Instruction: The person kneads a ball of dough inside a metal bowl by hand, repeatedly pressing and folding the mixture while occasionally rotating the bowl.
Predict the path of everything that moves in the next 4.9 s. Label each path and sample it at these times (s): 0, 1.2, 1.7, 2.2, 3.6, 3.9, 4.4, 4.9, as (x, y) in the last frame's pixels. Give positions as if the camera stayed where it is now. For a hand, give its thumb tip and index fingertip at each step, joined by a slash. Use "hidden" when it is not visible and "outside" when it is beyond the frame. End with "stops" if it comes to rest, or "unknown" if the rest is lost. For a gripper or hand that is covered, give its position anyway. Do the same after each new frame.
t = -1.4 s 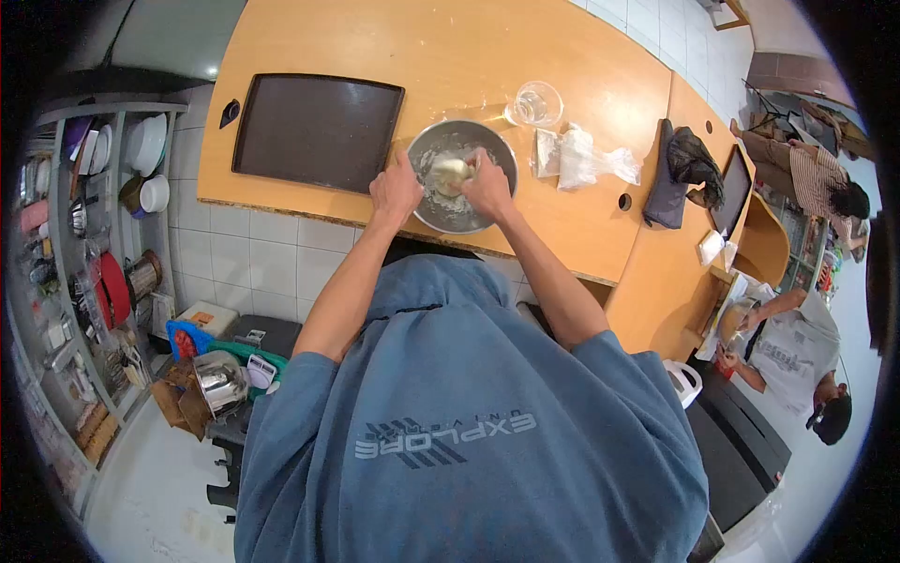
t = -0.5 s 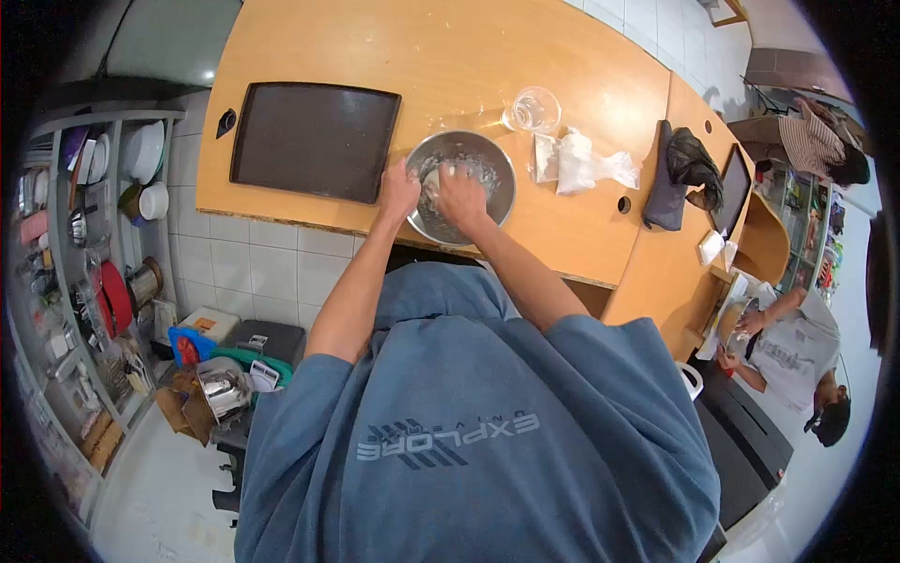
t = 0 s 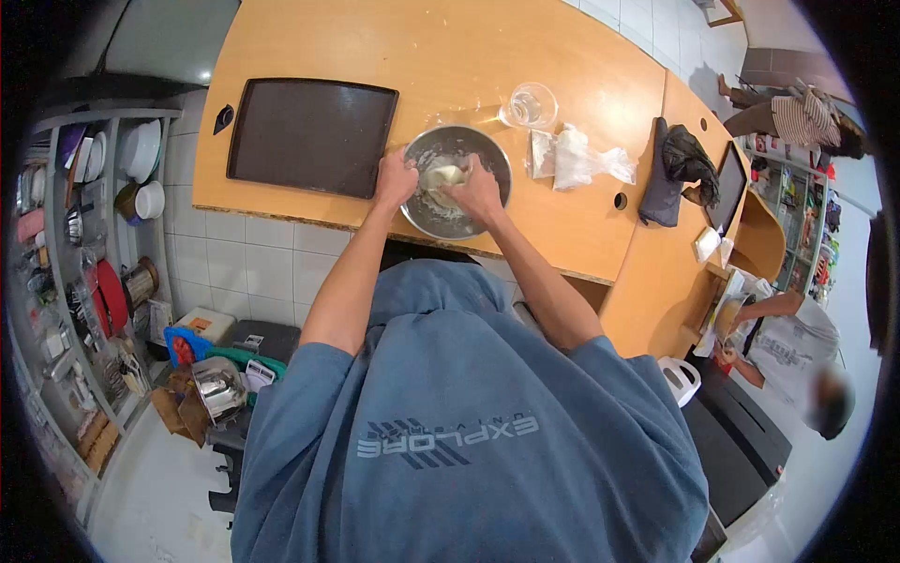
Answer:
ball of pale dough: (446, 179) (440, 185) (447, 198) (439, 178) (436, 181) (443, 193) (445, 213) (435, 198)
right hand: (442, 189)/(465, 166) (434, 189)/(451, 167) (432, 207)/(455, 188) (434, 170)/(451, 162) (431, 169)/(445, 164) (438, 169)/(451, 166) (438, 197)/(454, 194) (438, 178)/(443, 180)

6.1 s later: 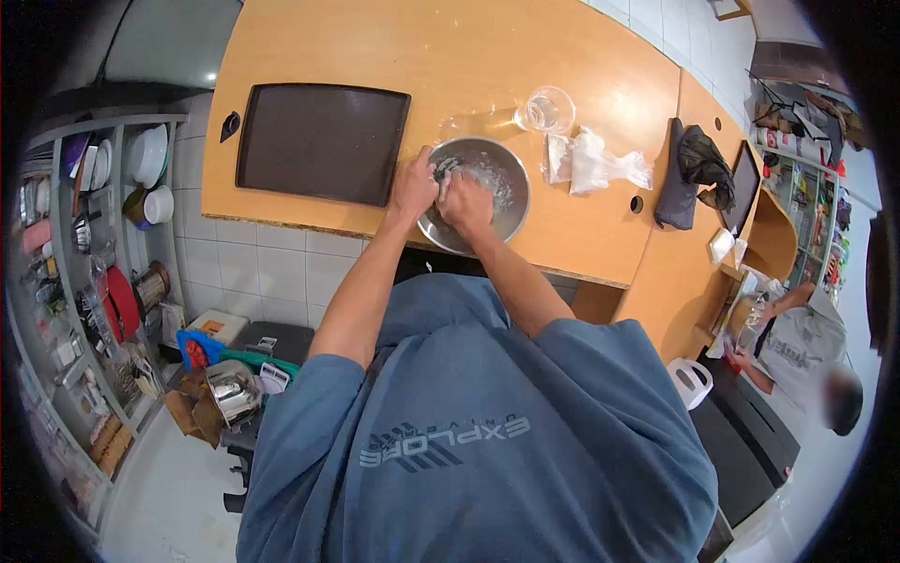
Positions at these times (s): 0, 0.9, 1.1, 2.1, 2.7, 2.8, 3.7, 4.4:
ball of pale dough: (450, 194) (468, 190) (462, 210) (458, 205) (449, 210) (448, 206) (463, 195) (458, 192)
right hand: (446, 180)/(453, 184) (455, 187)/(468, 179) (449, 201)/(469, 191) (450, 202)/(472, 190) (449, 228)/(458, 191) (452, 222)/(457, 188) (460, 205)/(472, 180) (464, 205)/(469, 180)

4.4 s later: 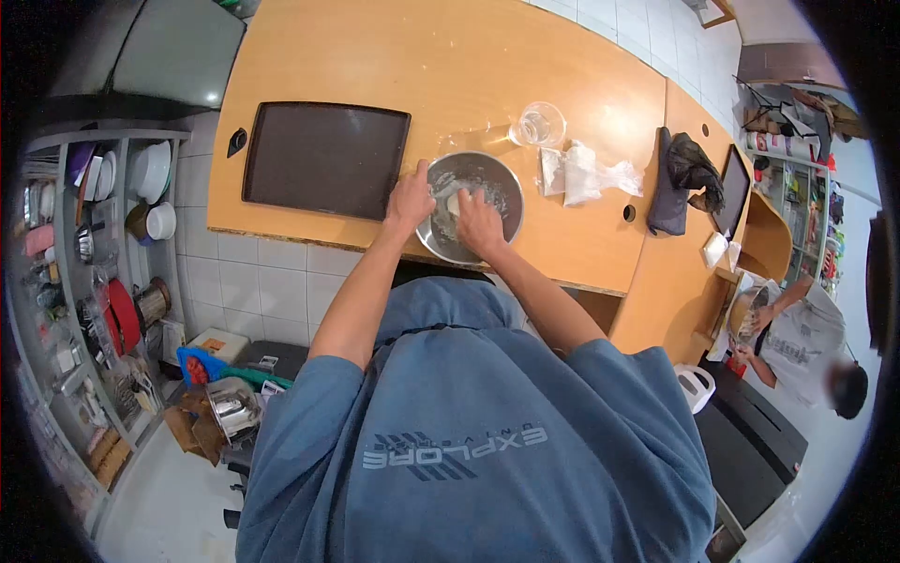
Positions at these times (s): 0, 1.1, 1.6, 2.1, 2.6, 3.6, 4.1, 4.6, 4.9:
ball of pale dough: (457, 205) (463, 215) (455, 221) (464, 203) (460, 219) (466, 213) (465, 231) (452, 225) (451, 211)
right hand: (463, 218)/(467, 194) (460, 227)/(473, 194) (459, 230)/(465, 200) (462, 211)/(480, 193) (461, 240)/(474, 204) (459, 223)/(474, 188) (453, 234)/(472, 207) (446, 222)/(461, 210) (446, 200)/(462, 197)

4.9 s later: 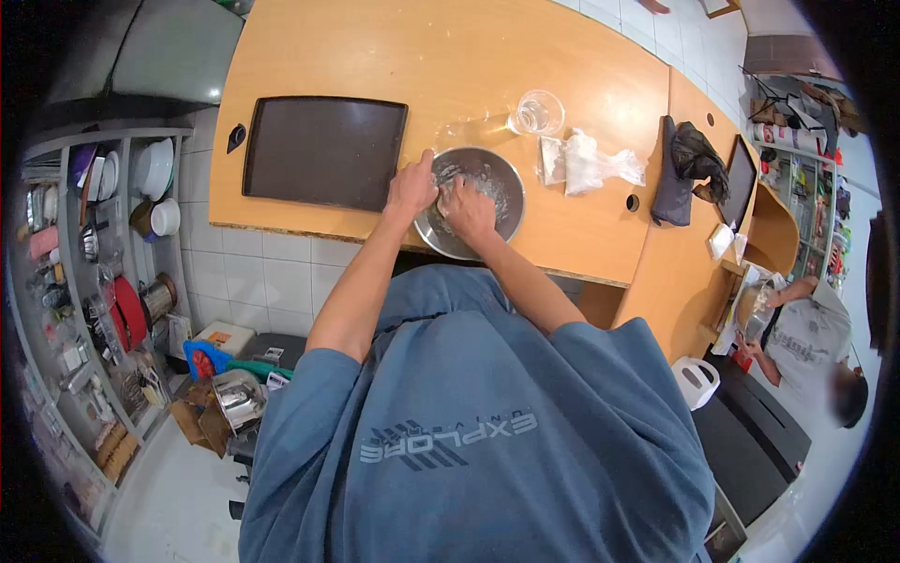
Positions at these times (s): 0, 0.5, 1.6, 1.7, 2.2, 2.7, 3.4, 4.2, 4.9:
ball of pale dough: (449, 201) (461, 194) (453, 188) (456, 198) (461, 211) (453, 213) (451, 214) (448, 222) (456, 220)
left hand: (432, 180)/(426, 164) (426, 204)/(407, 187) (424, 201)/(412, 185) (421, 201)/(411, 184) (423, 204)/(410, 183) stops
right hand: (444, 191)/(460, 187) (444, 198)/(475, 186) (453, 196)/(463, 180) (452, 195)/(467, 179) (462, 217)/(472, 192) (447, 201)/(459, 195) (449, 191)/(458, 190) (447, 197)/(454, 199) (445, 197)/(471, 199)

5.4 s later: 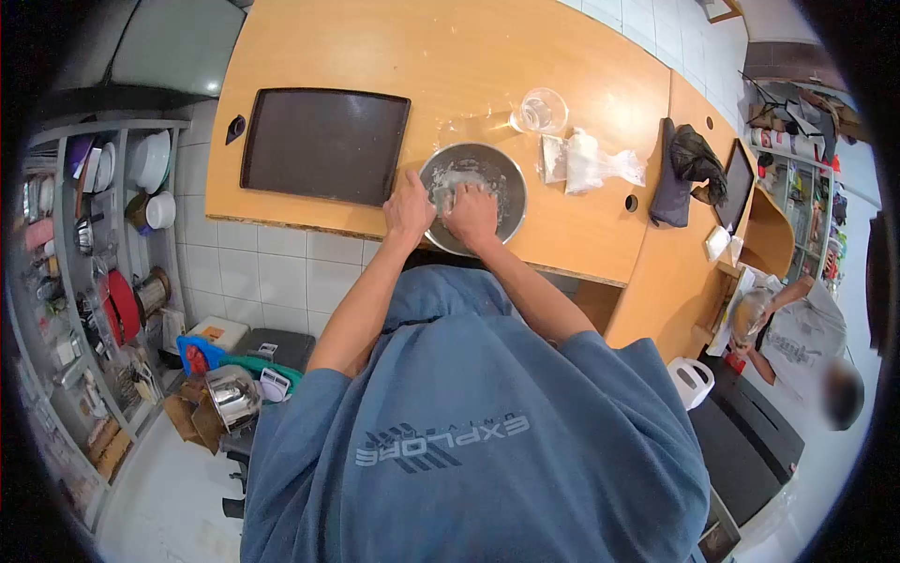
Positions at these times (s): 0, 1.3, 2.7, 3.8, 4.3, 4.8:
ball of pale dough: (454, 205) (454, 206) (448, 223) (454, 193) (445, 209) (442, 199)
right hand: (448, 198)/(460, 189) (449, 198)/(466, 195) (443, 207)/(463, 207) (458, 173)/(466, 171) (445, 191)/(455, 188) (445, 172)/(455, 182)

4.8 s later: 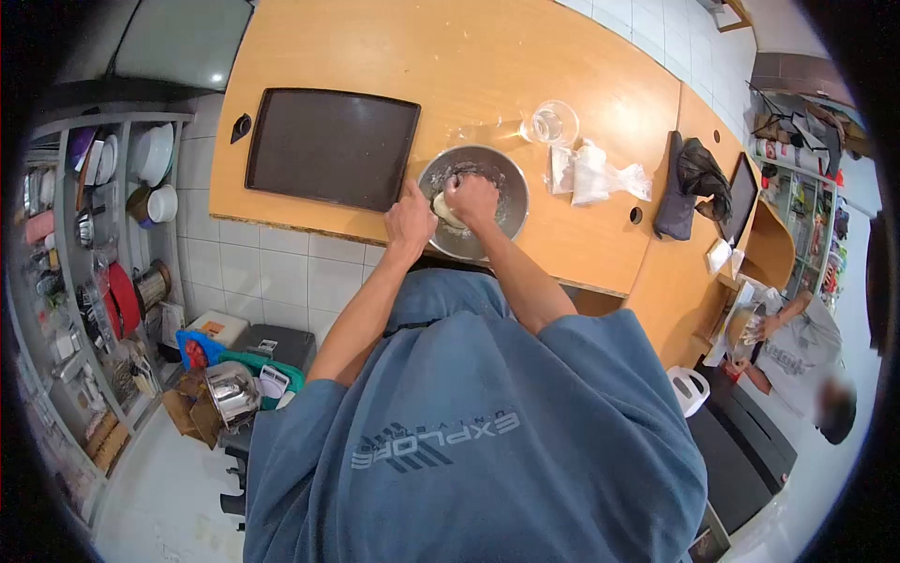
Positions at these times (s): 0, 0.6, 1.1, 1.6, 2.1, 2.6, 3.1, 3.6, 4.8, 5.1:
ball of pale dough: (450, 208) (452, 215) (450, 202) (460, 205) (464, 198) (452, 200) (463, 203) (472, 215) (454, 218) (456, 218)

